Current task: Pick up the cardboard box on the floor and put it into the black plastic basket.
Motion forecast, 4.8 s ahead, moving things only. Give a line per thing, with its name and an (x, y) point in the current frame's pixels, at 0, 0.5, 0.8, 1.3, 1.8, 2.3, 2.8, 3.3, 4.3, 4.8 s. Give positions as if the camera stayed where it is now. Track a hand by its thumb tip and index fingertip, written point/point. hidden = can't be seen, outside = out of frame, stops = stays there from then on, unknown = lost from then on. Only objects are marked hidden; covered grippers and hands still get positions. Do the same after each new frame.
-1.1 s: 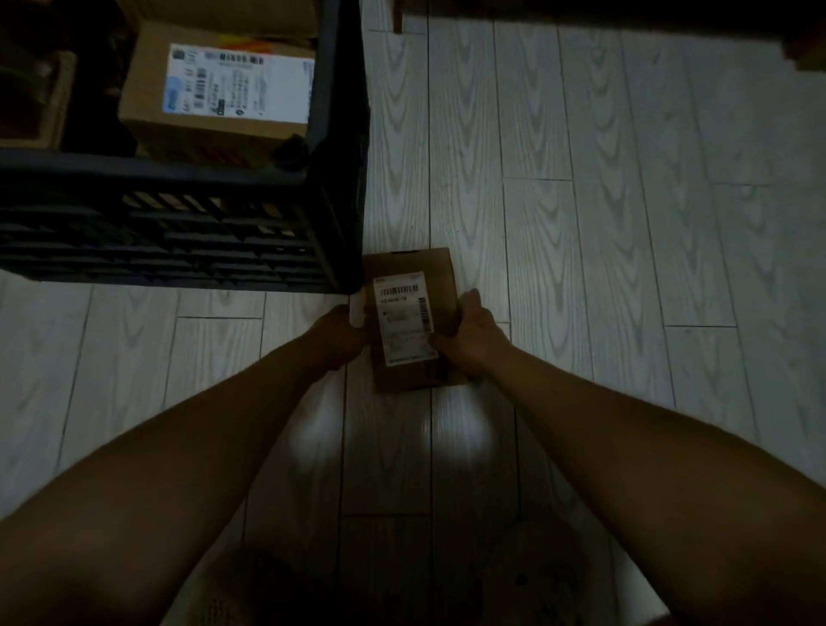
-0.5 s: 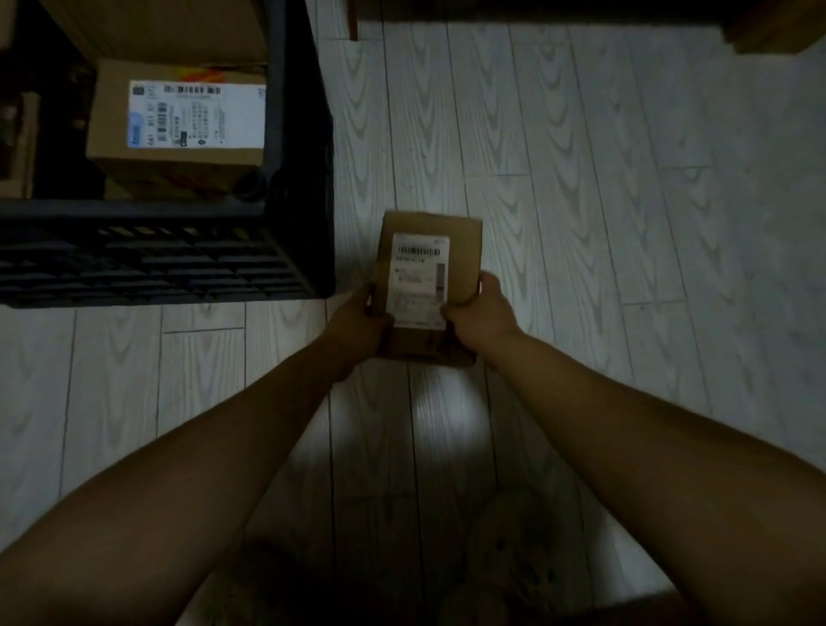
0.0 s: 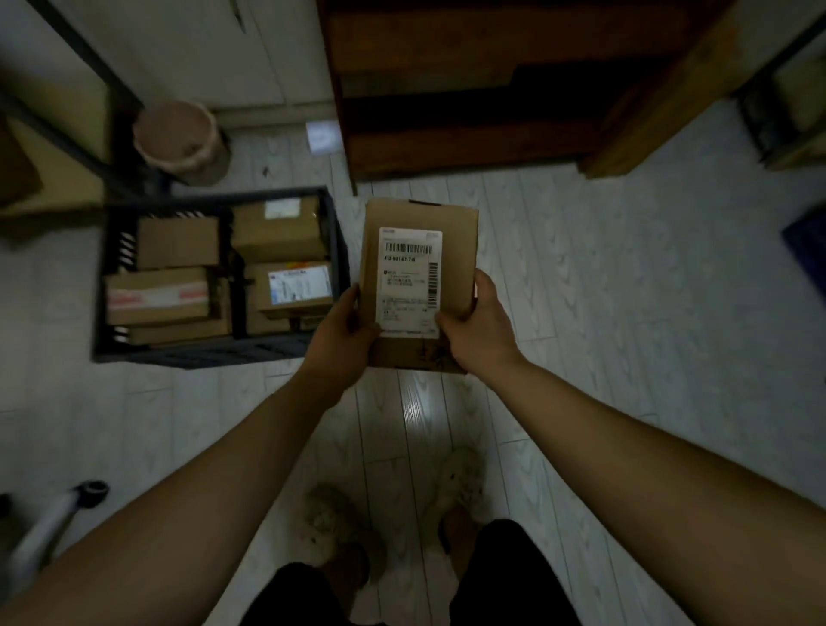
flat cardboard box with white shipping label: (417, 283) (173, 176) outside outside outside outside (138, 223) (166, 244) (173, 244) (172, 246)
left hand: (378, 322)/(363, 281) outside outside unknown
right hand: (439, 311)/(457, 269) (243, 65)/outside outside outside outside (22, 133)/(50, 64) (165, 245)/(184, 208) (189, 257)/(201, 228) (224, 236)/(247, 210) (237, 231)/(260, 207)

